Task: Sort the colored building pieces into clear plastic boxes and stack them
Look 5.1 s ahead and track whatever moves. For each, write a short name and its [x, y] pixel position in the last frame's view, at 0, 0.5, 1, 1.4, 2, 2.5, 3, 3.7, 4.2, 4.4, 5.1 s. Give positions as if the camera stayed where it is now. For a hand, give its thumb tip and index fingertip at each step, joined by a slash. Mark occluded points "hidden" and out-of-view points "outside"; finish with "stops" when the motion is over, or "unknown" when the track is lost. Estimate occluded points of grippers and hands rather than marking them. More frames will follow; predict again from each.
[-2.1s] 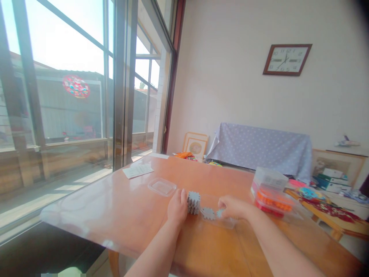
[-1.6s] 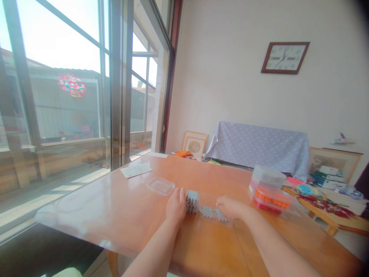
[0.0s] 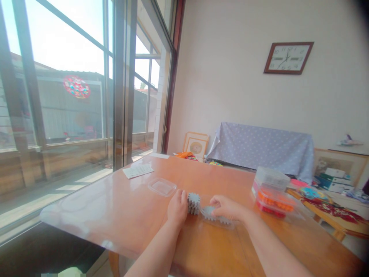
gray gear piece: [194, 198] [194, 198] [194, 198] [193, 198] [220, 210] [221, 214] stops
gray gear piece: hidden hidden hidden hidden [194, 199] [194, 199] [194, 199] [205, 197] [208, 210] stops
right hand: [215, 214]/[211, 207] [215, 211]/[214, 215] [206, 199]/[203, 195] [197, 202]/[191, 195] [227, 214]/[221, 207] [226, 213]/[225, 214] [205, 202]/[201, 194] [209, 204]/[206, 196] [216, 210]/[212, 208] [216, 210]/[211, 209] [211, 216]/[208, 206]

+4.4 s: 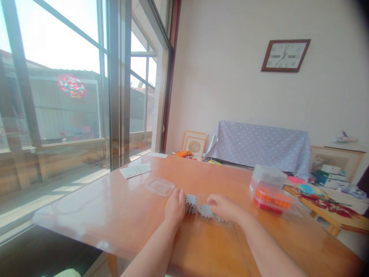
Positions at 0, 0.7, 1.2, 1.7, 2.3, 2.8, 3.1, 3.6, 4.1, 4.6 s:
gray gear piece: [191, 199] [191, 199] [191, 199] [191, 199] [191, 199] [194, 192] [217, 197] [226, 207] [229, 210] [229, 210]
left hand: [182, 191]/[184, 199] [183, 191]/[185, 199] [184, 191]/[185, 197] [185, 190]/[183, 190] [193, 203]/[197, 191] [197, 199]/[199, 189] [219, 201]/[219, 195] [228, 213]/[226, 205] [216, 196]/[216, 195] [195, 204]/[199, 192]
right hand: [214, 209]/[209, 208] [209, 215]/[206, 205] [234, 189]/[235, 198] [236, 193]/[232, 200] [234, 193]/[231, 201] [233, 193]/[234, 203] stops

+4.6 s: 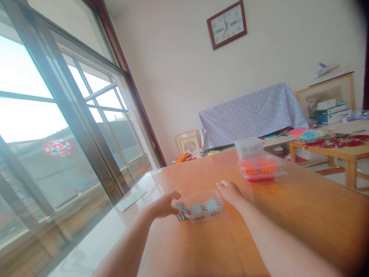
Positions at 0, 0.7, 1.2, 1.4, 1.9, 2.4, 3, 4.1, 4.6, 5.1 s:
gray gear piece: [180, 206] [201, 196] [209, 202] [211, 202] [210, 204] [210, 206] stops
gray gear piece: hidden hidden hidden hidden hidden hidden hidden hidden [180, 208] [177, 198]
left hand: [178, 213]/[181, 199] [203, 201]/[202, 194] [211, 207]/[209, 199] [210, 205]/[208, 199] [208, 209]/[209, 203] [209, 212]/[209, 204] [208, 212]/[209, 205] [195, 199]/[197, 196] [175, 216]/[180, 203] [178, 204]/[179, 196]
right hand: [218, 183]/[223, 192] [218, 183]/[222, 192] [218, 183]/[221, 191] [216, 182]/[218, 190] [214, 192]/[212, 193] [214, 193]/[212, 194] stops

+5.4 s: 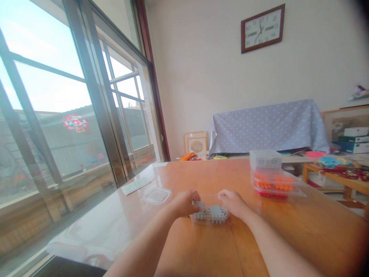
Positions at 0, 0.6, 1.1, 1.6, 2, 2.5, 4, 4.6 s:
gray gear piece: [199, 205] [203, 208] [202, 210] [199, 212] [199, 212] [199, 212] hidden hidden
gray gear piece: [184, 206] [184, 206] [184, 206] [184, 206] [184, 206] [183, 207] [203, 213] [198, 212]
left hand: [199, 210]/[200, 201] [199, 211]/[202, 205] [196, 212]/[202, 208] [194, 203]/[201, 202] [179, 205]/[184, 196] [180, 214]/[183, 202] [201, 209]/[208, 212] [181, 207]/[185, 199]

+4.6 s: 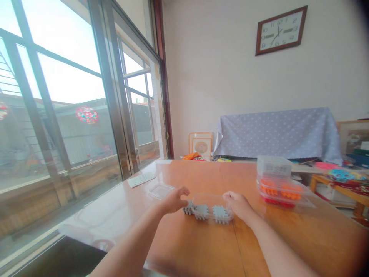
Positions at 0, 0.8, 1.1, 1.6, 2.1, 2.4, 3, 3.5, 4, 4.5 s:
gray gear piece: [189, 205] [206, 196] [220, 206] [221, 211] [221, 211] [221, 211] [221, 211] [221, 211] [221, 211] hidden
gray gear piece: hidden hidden hidden hidden [188, 204] [184, 196] [203, 206] stops
gray gear piece: hidden hidden hidden hidden hidden [189, 206] [189, 206] [189, 206] [187, 203] [212, 200]
left hand: [185, 204]/[189, 196] [206, 203]/[206, 194] [221, 213]/[218, 203] [208, 199]/[211, 198] [185, 213]/[188, 201] [184, 202]/[186, 195] [201, 208]/[203, 205] [185, 201]/[191, 195] [183, 209]/[186, 199] [212, 206]/[211, 198]

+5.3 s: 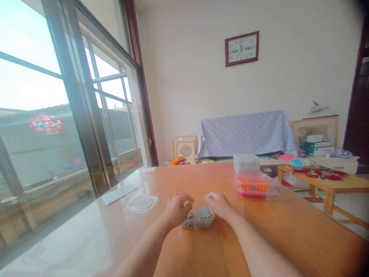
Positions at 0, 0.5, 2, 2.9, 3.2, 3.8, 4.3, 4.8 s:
gray gear piece: hidden [170, 215] [186, 214] stops
gray gear piece: hidden hidden [172, 218] [177, 199] [201, 208] [203, 213] stops
left hand: [190, 205]/[194, 204] [168, 223]/[171, 211] [173, 209]/[177, 206] [176, 204]/[176, 198] [199, 215]/[200, 207] [187, 204]/[188, 203] [149, 212]/[149, 206] [149, 214]/[150, 215]
right hand: [207, 199]/[207, 203] [207, 200]/[207, 204] [207, 199]/[207, 204] [206, 193]/[208, 203] [207, 192]/[207, 202] [204, 201]/[205, 200] [205, 206]/[205, 197] [218, 189]/[218, 189]

